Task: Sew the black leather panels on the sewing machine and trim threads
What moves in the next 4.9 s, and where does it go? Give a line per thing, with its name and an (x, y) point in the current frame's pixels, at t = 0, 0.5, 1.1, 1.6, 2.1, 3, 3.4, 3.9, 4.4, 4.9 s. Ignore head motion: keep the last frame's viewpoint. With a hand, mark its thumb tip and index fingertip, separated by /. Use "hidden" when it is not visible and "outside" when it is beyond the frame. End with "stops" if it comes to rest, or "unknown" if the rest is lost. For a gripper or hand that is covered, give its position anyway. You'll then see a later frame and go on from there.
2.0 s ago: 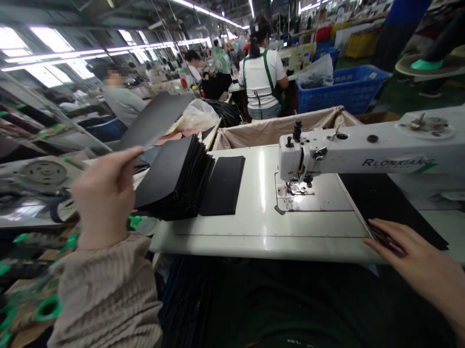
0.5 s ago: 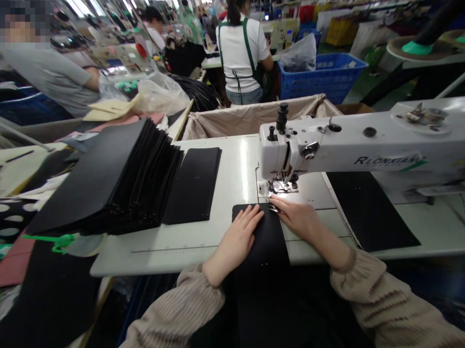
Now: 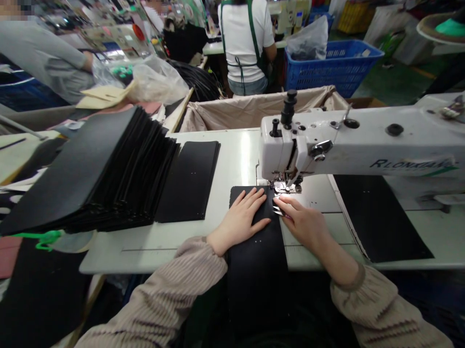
black leather panel: (257, 253) (259, 250) (258, 246) (257, 241) (256, 225) (253, 188) (250, 177) (248, 164) (247, 156) (247, 156)

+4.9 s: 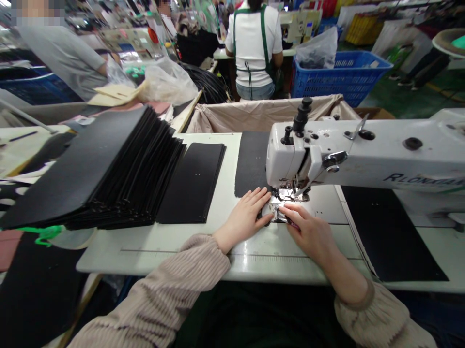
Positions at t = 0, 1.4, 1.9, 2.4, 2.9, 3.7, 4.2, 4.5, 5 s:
black leather panel: (253, 160) (218, 244) (257, 247) (259, 249) (259, 249) (244, 291) outside (85, 148) (81, 156)
small thread snips: (286, 219) (328, 247) (363, 289) (333, 287) (355, 290) (360, 267) (411, 278) (396, 285) (393, 280)
left hand: (273, 216)/(273, 195) (227, 285)/(237, 254) (309, 289)/(310, 264) (321, 283)/(318, 284) (288, 337)/(279, 330) (163, 269)/(177, 242) outside (86, 204)/(101, 176) (109, 194)/(110, 182)
right hand: (290, 222)/(280, 208) (320, 249)/(311, 229) (360, 297)/(355, 292) (337, 298)/(338, 299) (342, 291)/(345, 285) (344, 272)/(334, 266) (389, 274)/(385, 251) (395, 291)/(389, 264) (386, 282)/(379, 260)

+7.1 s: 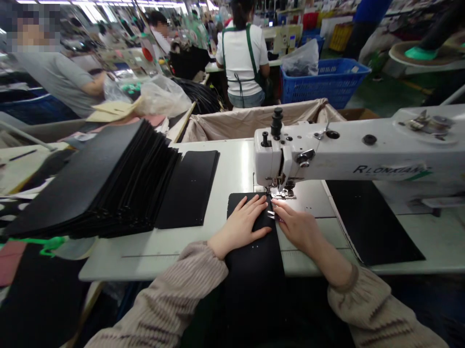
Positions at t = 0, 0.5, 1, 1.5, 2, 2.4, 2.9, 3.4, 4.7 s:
black leather panel: (254, 251) (253, 247) (252, 245) (252, 237) (251, 227) (250, 208) (248, 191) (245, 180) (242, 166)

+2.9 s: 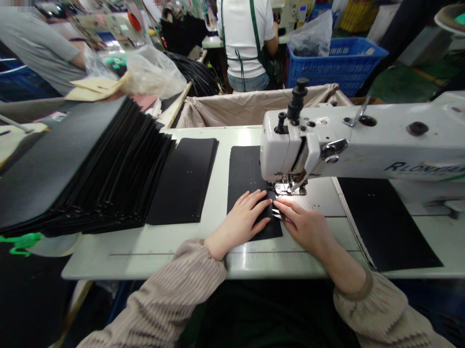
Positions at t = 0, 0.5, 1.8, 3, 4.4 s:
black leather panel: (253, 188) (250, 175) (247, 157) (234, 197) (268, 256)
small thread snips: (279, 214) (280, 214) (281, 215) (299, 211) (345, 285)
left hand: (269, 220)/(273, 202) (269, 219)/(273, 202) (270, 212)/(272, 191) (257, 206)/(244, 196) (331, 277)/(327, 277)
right hand: (286, 218)/(275, 202) (286, 218)/(275, 202) (287, 217)/(275, 204) (293, 210)/(288, 206) (348, 297)/(347, 295)

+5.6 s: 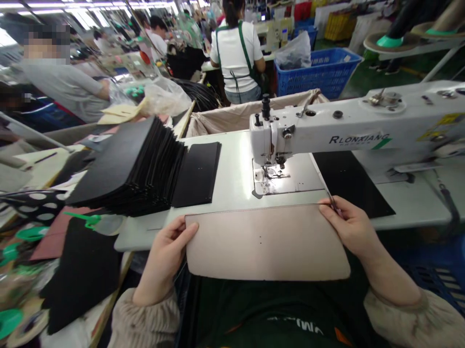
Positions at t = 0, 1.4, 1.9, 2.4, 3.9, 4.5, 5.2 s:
black leather panel: (263, 242) (69, 83) (116, 157) stops
small thread snips: (333, 204) (304, 211) (292, 189) (296, 189) hidden hidden (311, 208)
left hand: (196, 227)/(197, 220) (32, 149)/(56, 132) (135, 185)/(130, 173) unknown
right hand: (322, 209)/(318, 209) (297, 211)/(292, 205) (293, 195)/(298, 194) (305, 188)/(301, 192) (282, 190)/(278, 193) (275, 192)/(273, 195) (303, 211)/(305, 207)

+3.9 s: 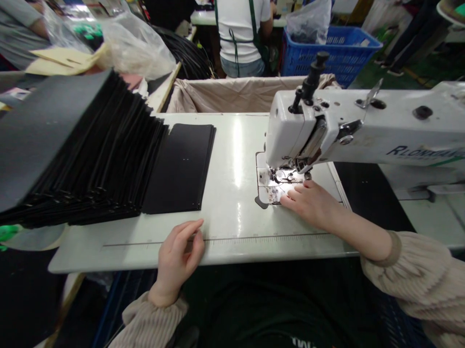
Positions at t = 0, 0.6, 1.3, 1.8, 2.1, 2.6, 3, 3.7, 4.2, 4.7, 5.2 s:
black leather panel: (374, 195) (374, 195) (374, 195) (374, 195) (378, 202) (262, 288) (247, 246) (259, 237) (259, 237) (260, 237) (258, 232)
small thread snips: hidden hidden (340, 236) (381, 250) (396, 259) (310, 263) (282, 201) stops
left hand: (199, 236)/(202, 223) (197, 236)/(201, 224) (319, 279)/(314, 233) outside (317, 266)/(316, 258) (255, 249)/(250, 214) (258, 227)/(261, 200) (275, 218)/(276, 189) (275, 218)/(278, 188) (274, 216)/(277, 187) (271, 212)/(276, 188)
right hand: (295, 201)/(289, 203) (286, 203)/(283, 206) (330, 239)/(330, 231) (376, 246)/(377, 222) (396, 264)/(380, 245) (303, 275)/(287, 262) (287, 205)/(277, 190) stops

